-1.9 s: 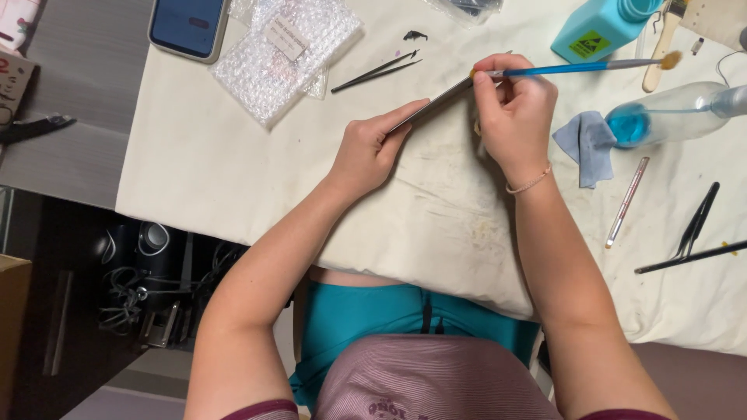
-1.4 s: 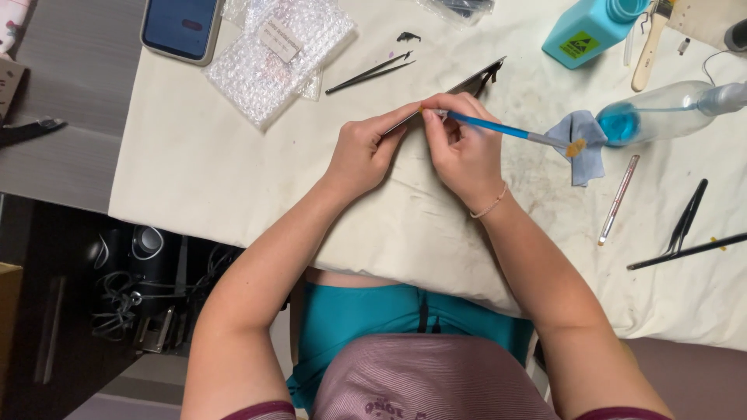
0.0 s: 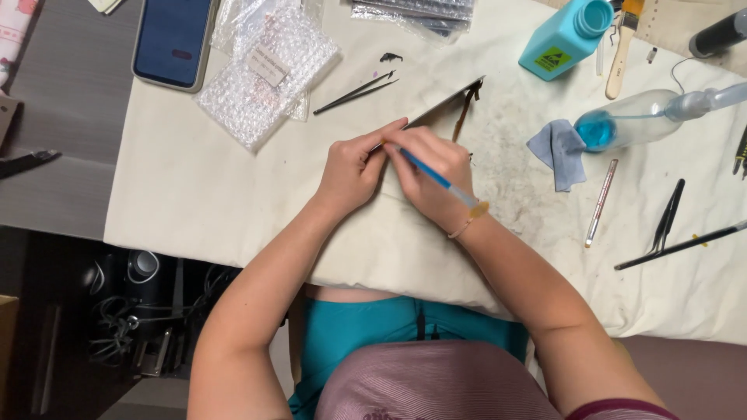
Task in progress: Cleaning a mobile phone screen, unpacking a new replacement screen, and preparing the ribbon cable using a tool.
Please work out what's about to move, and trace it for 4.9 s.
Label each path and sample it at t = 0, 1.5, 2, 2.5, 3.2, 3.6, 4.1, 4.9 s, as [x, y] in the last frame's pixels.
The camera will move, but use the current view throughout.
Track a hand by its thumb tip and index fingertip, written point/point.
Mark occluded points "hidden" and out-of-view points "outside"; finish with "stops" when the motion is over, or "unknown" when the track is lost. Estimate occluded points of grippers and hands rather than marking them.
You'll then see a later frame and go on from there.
black phone screen with ribbon cable: [430, 113] [426, 115] [424, 115] [430, 115] [427, 115] [414, 122] [425, 112] [426, 117]
blue double-ended brush: [434, 176] [571, 61] [573, 62] [571, 66] [570, 69] [497, 102] [458, 143] [419, 186]
left hand: [384, 144]/[404, 125] [387, 145]/[404, 123] [386, 147]/[404, 124] [387, 147]/[404, 125] [385, 146]/[404, 125] [387, 147]/[403, 122] [388, 141]/[403, 120] [380, 150]/[388, 137]
right hand: [389, 143]/[383, 139] [488, 75]/[480, 86] [487, 74]/[478, 82] [494, 76]/[496, 115] [491, 82]/[484, 103] [430, 113]/[425, 120] [400, 136]/[390, 126] [379, 156]/[368, 152]

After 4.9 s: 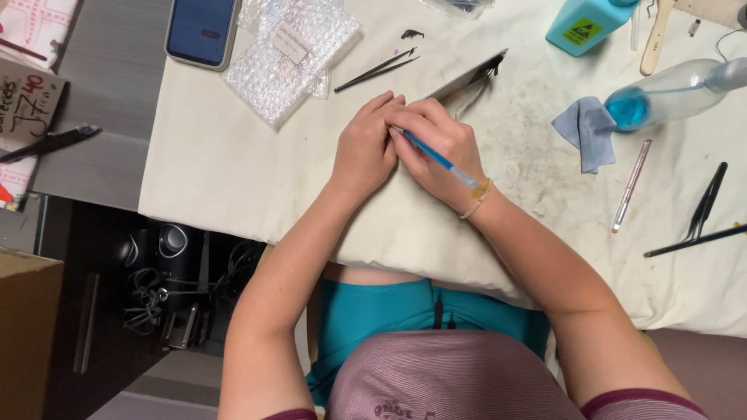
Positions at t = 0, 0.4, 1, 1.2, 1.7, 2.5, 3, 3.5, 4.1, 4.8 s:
black phone screen with ribbon cable: [446, 92] [415, 108] [450, 94] [447, 98] [454, 88] [446, 97] [450, 102] [452, 98] [448, 103] [445, 105]
blue double-ended brush: [437, 157] [520, 118] [608, 78] [611, 90] [560, 133] [533, 151] [621, 78] [626, 41] [588, 119] [589, 121]
left hand: [398, 126]/[407, 113] [410, 118]/[417, 104] [441, 112]/[459, 69] [437, 117]/[464, 67] [432, 108]/[464, 67] [433, 110]/[471, 63] [438, 116]/[477, 64] [436, 114]/[475, 66] [433, 119]/[474, 65] [440, 112]/[478, 66]
right hand: [396, 127]/[386, 122] [432, 98]/[424, 90] [492, 61]/[485, 54] [487, 69]/[477, 65] [439, 109]/[432, 104] [470, 85]/[459, 78] [500, 65]/[488, 68] [501, 55]/[486, 59] [479, 81]/[468, 73] [465, 98]/[457, 91]

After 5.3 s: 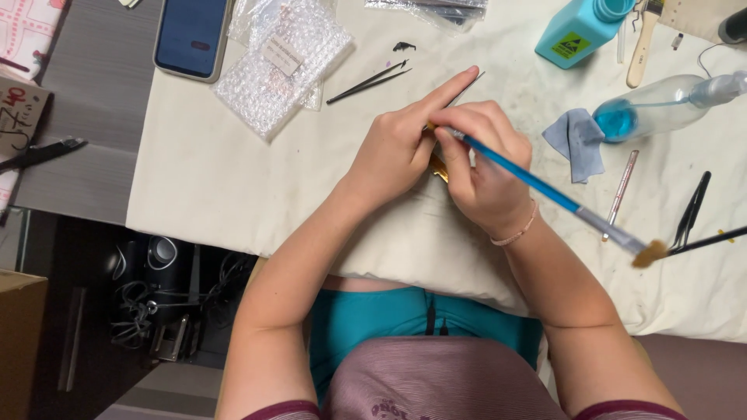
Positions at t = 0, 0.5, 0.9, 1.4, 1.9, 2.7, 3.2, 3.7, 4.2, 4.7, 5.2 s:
black phone screen with ribbon cable: [453, 102] [463, 106] [449, 111] [451, 111] [458, 110] [449, 117] [458, 105] [457, 108] [450, 116] [454, 115] [457, 113]
blue double-ended brush: [538, 184] [532, 195] [544, 173] [605, 120] [633, 55] [571, 158] [548, 181] [499, 214] [542, 177] [616, 117] [633, 63]
right hand: [445, 126]/[435, 117] [458, 124]/[450, 116] [477, 97]/[466, 89] [493, 82]/[485, 79] [503, 70]/[491, 75] [478, 104]/[468, 100] [455, 125]/[445, 119] [441, 136]/[431, 135] [474, 99]/[466, 100] [497, 86]/[488, 85] [506, 76]/[494, 79]

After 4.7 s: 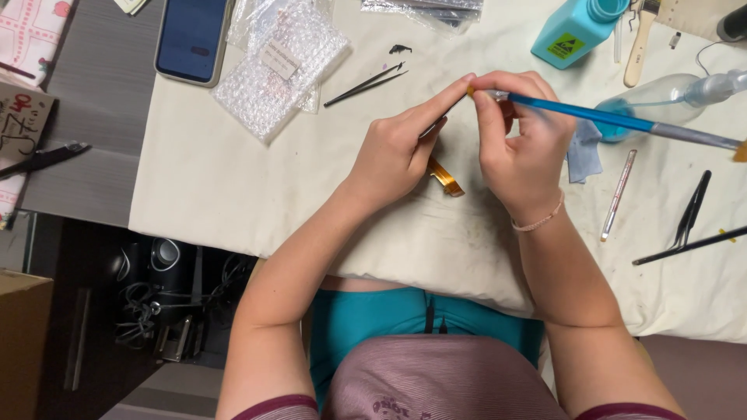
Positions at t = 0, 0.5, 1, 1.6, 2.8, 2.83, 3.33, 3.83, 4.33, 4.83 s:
black phone screen with ribbon cable: [444, 117] [446, 115] [438, 119] [451, 107] [440, 123] [444, 118] [439, 116] [456, 131] [454, 159] [451, 131]
blue double-ended brush: [601, 117] [618, 63] [573, 142] [542, 183] [550, 172] [553, 163] [573, 148] [721, 137] [700, 146] hidden
left hand: [424, 131]/[466, 84] [431, 127]/[469, 87] [427, 129]/[465, 86] [431, 134]/[465, 88] [431, 131]/[468, 87] [430, 131]/[468, 87] [430, 126]/[463, 85] [437, 150]/[495, 130] [474, 203]/[437, 122] [455, 191]/[448, 126]
right hand: [483, 87]/[475, 87] [494, 77]/[482, 80] [461, 110]/[452, 103] [440, 128]/[433, 119] [458, 113]/[448, 107] [460, 110]/[450, 104] [482, 89]/[473, 82] [582, 102]/[573, 101] [691, 170]/[700, 198] unknown

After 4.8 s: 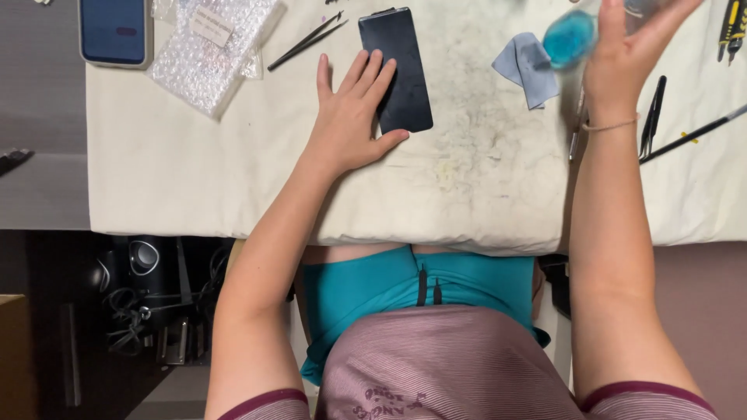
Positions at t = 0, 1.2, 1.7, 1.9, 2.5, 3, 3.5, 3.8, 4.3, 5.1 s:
light blue cleaning cloth: [526, 68] [526, 68] [526, 68] [526, 68] [390, 86] [393, 86] [385, 95] [382, 104] [363, 58] [389, 81]
left hand: [410, 131]/[392, 64] [348, 55]/[305, 12] [348, 58]/[304, 15] [349, 60]/[305, 17] [352, 57]/[311, 18] [351, 57]/[314, 21] [351, 55]/[315, 20] [351, 56]/[312, 16] stops

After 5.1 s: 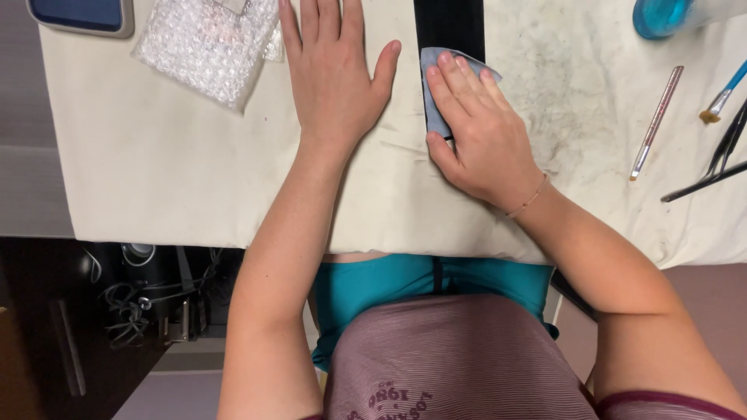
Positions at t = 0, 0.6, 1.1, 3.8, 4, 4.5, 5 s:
black phone screen with ribbon cable: [451, 44] [451, 44] [451, 44] [453, 64] [450, 58] [460, 59] outside
light blue cleaning cloth: [453, 87] [441, 39] [441, 56] [646, 141] stops
bubble wrap pouch with label: [209, 42] [209, 42] [209, 42] [335, 44] [340, 31] [302, 21] [381, 26]
left hand: [396, 38]/outside [397, 38]/outside [400, 42]/outside [378, 57]/outside [335, 27]/outside [315, 31]/outside [374, 70]/outside
right hand: [433, 127]/[430, 66] [424, 69]/outside [421, 108]/[431, 30] [447, 66]/[495, 60] [422, 81]/[482, 43] [486, 31]/outside outside

